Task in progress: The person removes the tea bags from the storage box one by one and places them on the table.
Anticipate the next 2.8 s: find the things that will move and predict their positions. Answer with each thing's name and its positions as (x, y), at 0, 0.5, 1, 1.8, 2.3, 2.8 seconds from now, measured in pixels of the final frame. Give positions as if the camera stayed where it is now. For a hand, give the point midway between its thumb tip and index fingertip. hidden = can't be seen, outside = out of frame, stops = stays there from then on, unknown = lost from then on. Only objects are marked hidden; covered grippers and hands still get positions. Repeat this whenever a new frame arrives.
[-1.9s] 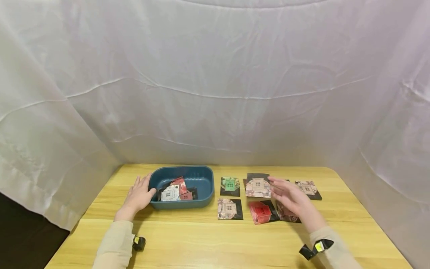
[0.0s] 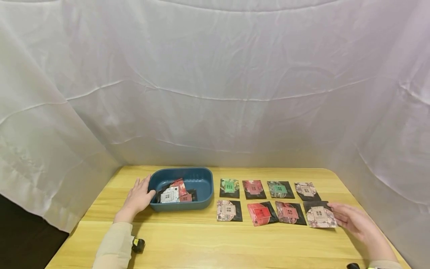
right hand: (332, 206) (330, 209) (332, 201) (286, 186) (255, 179) unknown

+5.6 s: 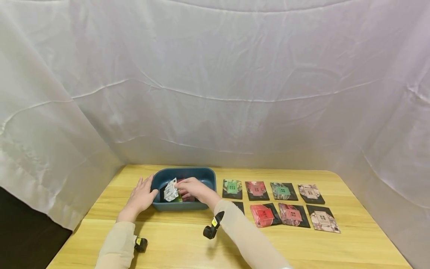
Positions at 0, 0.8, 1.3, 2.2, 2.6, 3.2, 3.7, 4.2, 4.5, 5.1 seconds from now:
white and black tea bag: (170, 191) (186, 185) (205, 190) (234, 220) (237, 233) (238, 245) (232, 249) stops
right hand: (176, 186) (197, 180) (218, 185) (248, 214) (251, 227) (253, 241) (255, 231) (243, 219) (232, 214) (202, 197)

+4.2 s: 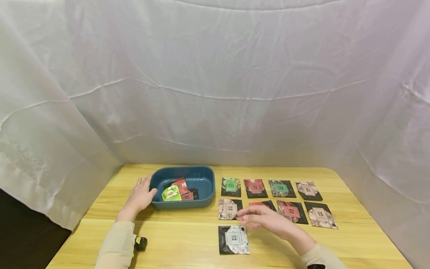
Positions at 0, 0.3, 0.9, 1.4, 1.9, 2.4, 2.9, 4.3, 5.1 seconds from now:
right hand: (241, 216) (231, 212) (201, 195) (183, 185) (179, 187) (180, 193) (177, 196) (167, 191) (176, 187)

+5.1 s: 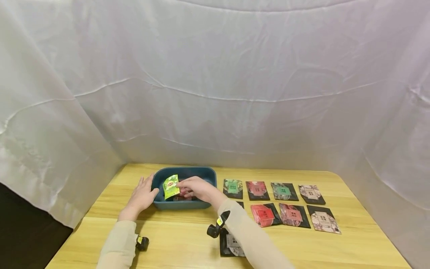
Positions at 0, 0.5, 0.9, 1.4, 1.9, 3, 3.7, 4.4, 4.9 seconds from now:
lime green Lipton tea bag: (171, 187) (179, 187) (190, 195) (217, 203) (237, 212) (274, 241) (270, 245) stops
right hand: (178, 187) (188, 187) (201, 194) (228, 203) (250, 212) (289, 243) (286, 235) (255, 213) (228, 196)

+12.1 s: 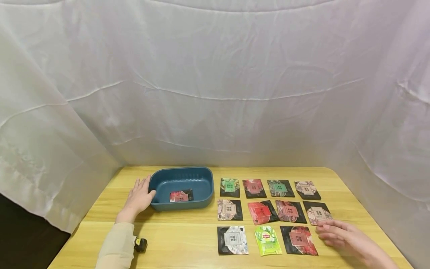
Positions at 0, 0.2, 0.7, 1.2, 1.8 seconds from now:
right hand: (325, 226) (326, 222) (296, 212) (257, 201) (219, 183)

